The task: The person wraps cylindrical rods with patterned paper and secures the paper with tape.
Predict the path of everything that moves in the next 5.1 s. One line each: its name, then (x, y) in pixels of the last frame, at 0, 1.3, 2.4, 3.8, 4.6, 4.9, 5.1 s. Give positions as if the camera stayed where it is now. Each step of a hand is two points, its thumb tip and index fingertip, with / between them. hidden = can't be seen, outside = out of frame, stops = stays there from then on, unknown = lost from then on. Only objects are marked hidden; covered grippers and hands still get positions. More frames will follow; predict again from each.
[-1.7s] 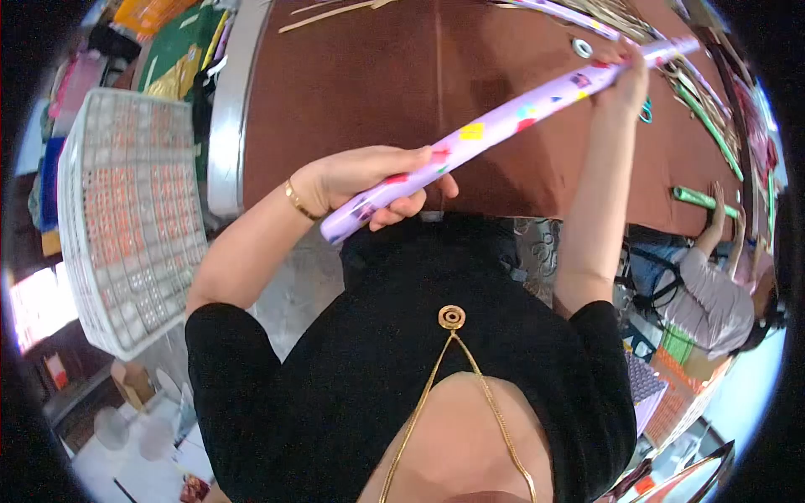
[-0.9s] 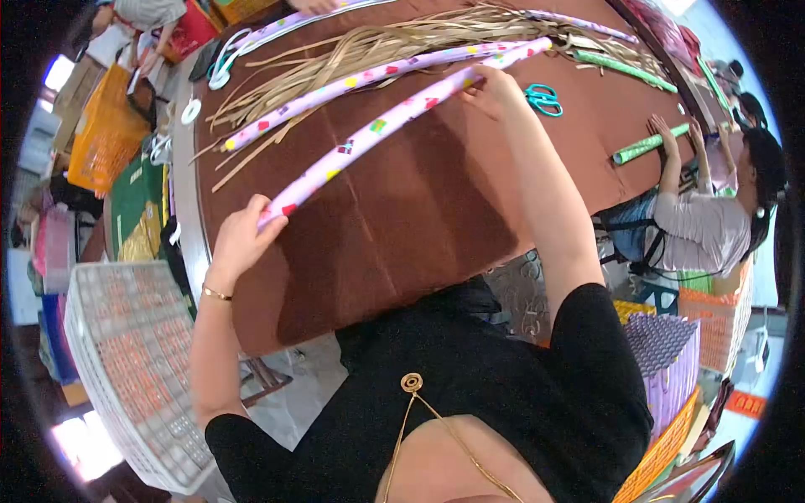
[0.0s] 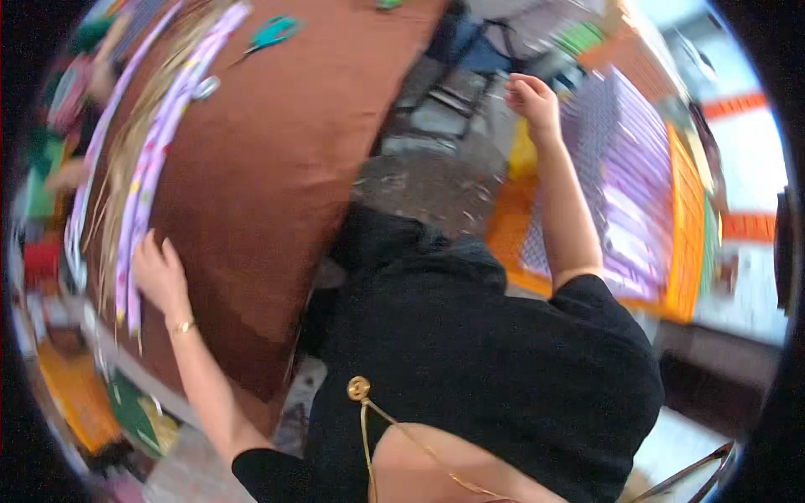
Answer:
purple patterned paper roll with white flap: hidden hidden (156, 271) (236, 203) (209, 268) (204, 269) (197, 284)
white tape roll: (206, 87) (206, 87) (206, 87) (194, 94) (202, 201) (189, 291) (186, 302)
left hand: (163, 239)/(148, 229) (212, 231)/(198, 216) (216, 411)/(197, 426) (235, 333)/(210, 324) (236, 330)/(210, 329) (234, 324)/(207, 327) (219, 333)/(197, 338)
right hand: (516, 79)/(508, 75) (596, 180)/(596, 166) (183, 401)/(174, 392) (192, 106)/(189, 92) (190, 222)/(190, 224) (175, 308)/(182, 312) (169, 314)/(178, 318)

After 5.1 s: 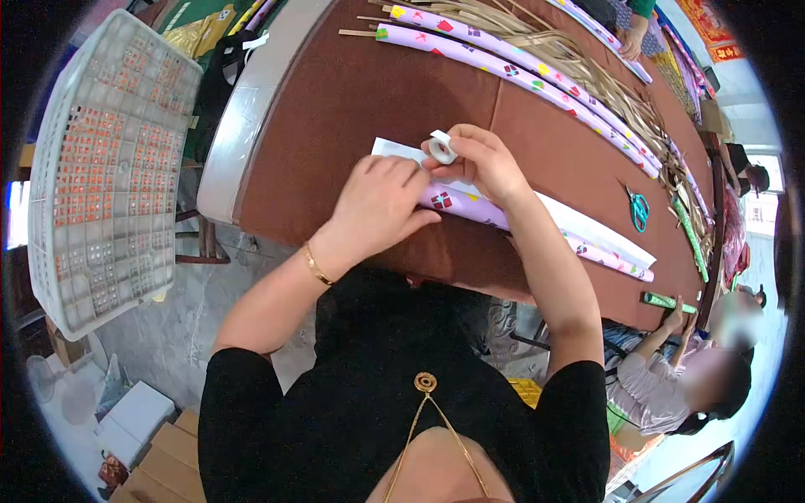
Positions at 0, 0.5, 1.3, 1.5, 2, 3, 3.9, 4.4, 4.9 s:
purple patterned paper roll with white flap: (506, 211) (478, 187) (433, 174) (425, 172) (424, 172) (423, 172) (423, 177) (451, 185) (480, 186)
white tape roll: (440, 148) (412, 148) (445, 165) (450, 165) (450, 169) (443, 168) (439, 169) (468, 163) (515, 181)
left hand: (432, 215)/(424, 182) (399, 183)/(392, 146) (375, 150)/(372, 144) (373, 149)/(369, 144) (372, 148)/(367, 142) (372, 149)/(369, 143) (393, 171)/(393, 138) (429, 200)/(408, 160) (427, 203)/(406, 163)
right hand: (450, 140)/(440, 149) (420, 147)/(405, 150) (412, 160)/(431, 159) (431, 155)/(441, 160) (431, 160)/(443, 160) (432, 158)/(443, 158) (429, 159)/(441, 156) (446, 148)/(466, 151) (484, 163)/(492, 174)

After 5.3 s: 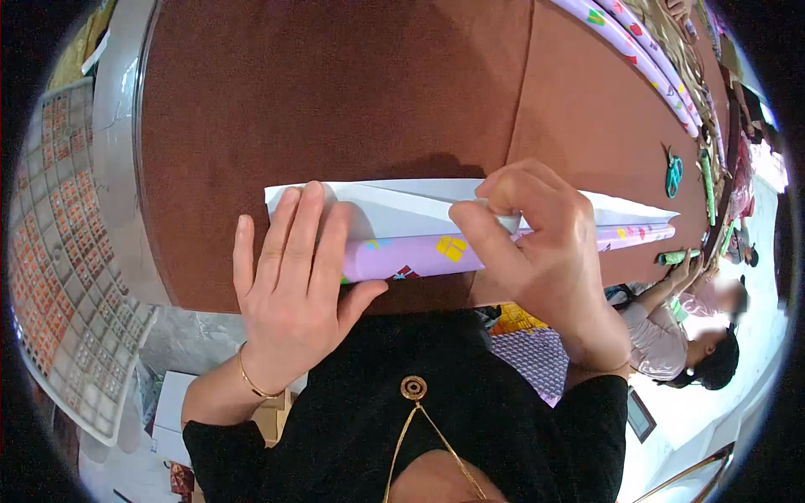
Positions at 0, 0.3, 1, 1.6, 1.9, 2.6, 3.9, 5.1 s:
purple patterned paper roll with white flap: (460, 234) (455, 234) (487, 222) (515, 217) (502, 221) (501, 223) (466, 232) (511, 225)
white tape roll: (507, 221) (506, 213) (533, 204) (548, 190) (535, 192) (532, 190) (498, 189) (586, 206)
left hand: (375, 278)/(328, 212) (364, 284)/(356, 214) (426, 267)/(384, 193) (444, 259)/(398, 188) (429, 267)/(384, 194) (431, 265)/(386, 195) (431, 270)/(423, 207) (467, 273)/(446, 195)
right hand: (472, 212)/(497, 213) (469, 207)/(493, 208) (504, 207)/(530, 211) (524, 196)/(555, 196) (514, 197)/(546, 199) (512, 192)/(545, 195) (477, 193)/(504, 188) (567, 200)/(594, 203)

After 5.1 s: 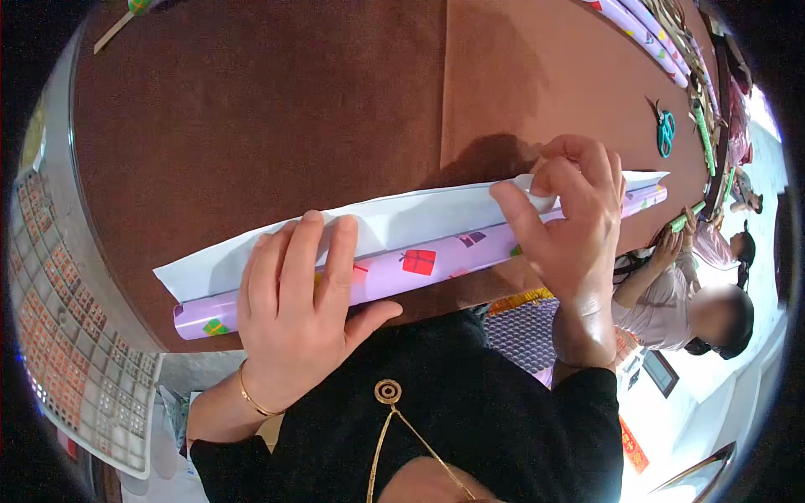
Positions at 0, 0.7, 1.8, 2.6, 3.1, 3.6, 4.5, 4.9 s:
purple patterned paper roll with white flap: (434, 241) (432, 243) (399, 261) (388, 263) (385, 272) (389, 271) (402, 262) (402, 263)
white tape roll: (538, 197) (532, 194) (515, 242) (487, 237) (517, 238) (518, 234) (532, 221) (528, 219)
left hand: (391, 301)/(344, 226) (388, 306)/(337, 226) (343, 315)/(307, 247) (355, 308)/(313, 247) (337, 315)/(297, 255) (334, 313)/(340, 262) (364, 298)/(358, 256) (361, 298)/(360, 257)
right hand: (513, 193)/(548, 193) (501, 187)/(536, 186) (472, 240)/(526, 239) (450, 244)/(502, 238) (487, 256)/(538, 243) (488, 254)/(545, 241) (498, 230)/(543, 223) (492, 223)/(535, 218)

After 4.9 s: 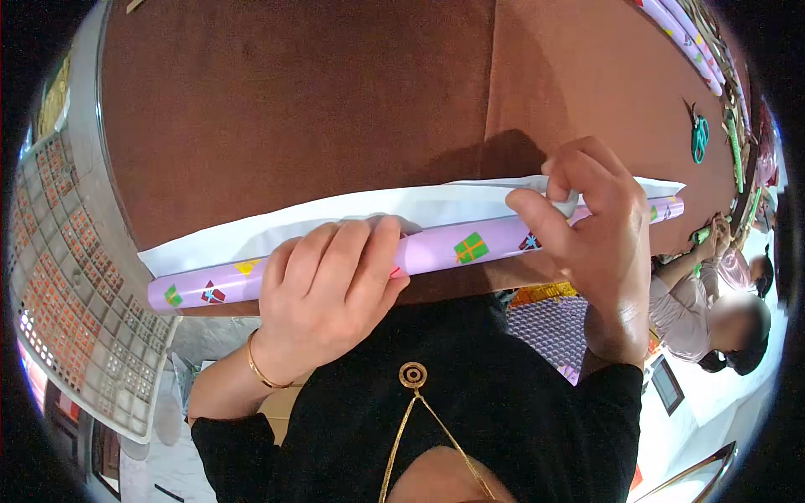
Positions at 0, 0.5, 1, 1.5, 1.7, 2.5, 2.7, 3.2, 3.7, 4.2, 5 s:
purple patterned paper roll with white flap: (431, 235) (432, 234) (429, 239) (429, 239) (454, 199) (480, 160) (479, 155) (469, 145) (462, 139) stops
white tape roll: (563, 201) (557, 190) (457, 186) (320, 192) (296, 193) (326, 131) (312, 133) (280, 146) (268, 133) (322, 117) (332, 119)
teal-handled scissors: (698, 135) (698, 135) (698, 135) (698, 135) (698, 135) (698, 135) (698, 135) (698, 135) (698, 135) (686, 109) (517, 273)
left hand: (385, 270)/(388, 225) (382, 268)/(383, 228) (395, 287)/(374, 217) (326, 231)/(317, 187) (309, 234)/(310, 188) (327, 163)/(341, 138) (311, 163)/(332, 143) (274, 175)/(296, 152) (278, 162)/(292, 129) (329, 161)/(342, 125) (341, 172)/(360, 130)
right hand: (527, 201)/(571, 201) (526, 189)/(567, 189) (502, 219)/(539, 212) (427, 238)/(472, 166) (531, 238)/(557, 208) (586, 222)/(602, 203) (585, 223)/(603, 202) (584, 222)/(602, 201) (682, 149)/(688, 135) (694, 127)/(698, 111) (523, 300)/(560, 274)

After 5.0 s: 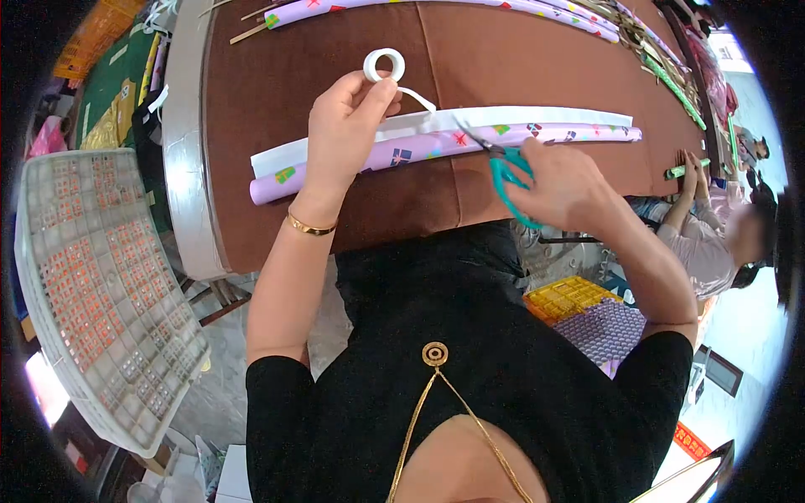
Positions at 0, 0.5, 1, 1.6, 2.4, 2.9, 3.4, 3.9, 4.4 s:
white tape roll: (384, 67) (411, 52) (397, 48) (393, 49) (390, 48) (372, 42) (361, 39) (353, 37) (342, 34)
teal-handled scissors: (503, 166) (478, 158) (485, 156) (476, 156) (468, 155) (492, 55) (501, 45) stops
left hand: (390, 80)/(393, 79) (419, 66)/(419, 74) (405, 57)/(411, 70) (401, 58)/(408, 69) (398, 59)/(407, 67) (376, 49)/(395, 56) (364, 46)/(383, 53) (355, 45)/(375, 50) (346, 45)/(364, 45)
right hand: (513, 175)/(535, 164) (481, 174)/(519, 169) (489, 172)/(528, 169) (482, 172)/(522, 171) (471, 165)/(504, 167) (499, 66)/(513, 58) (436, 103)/(456, 39) (452, 99)/(458, 34) (400, 112)/(402, 44)

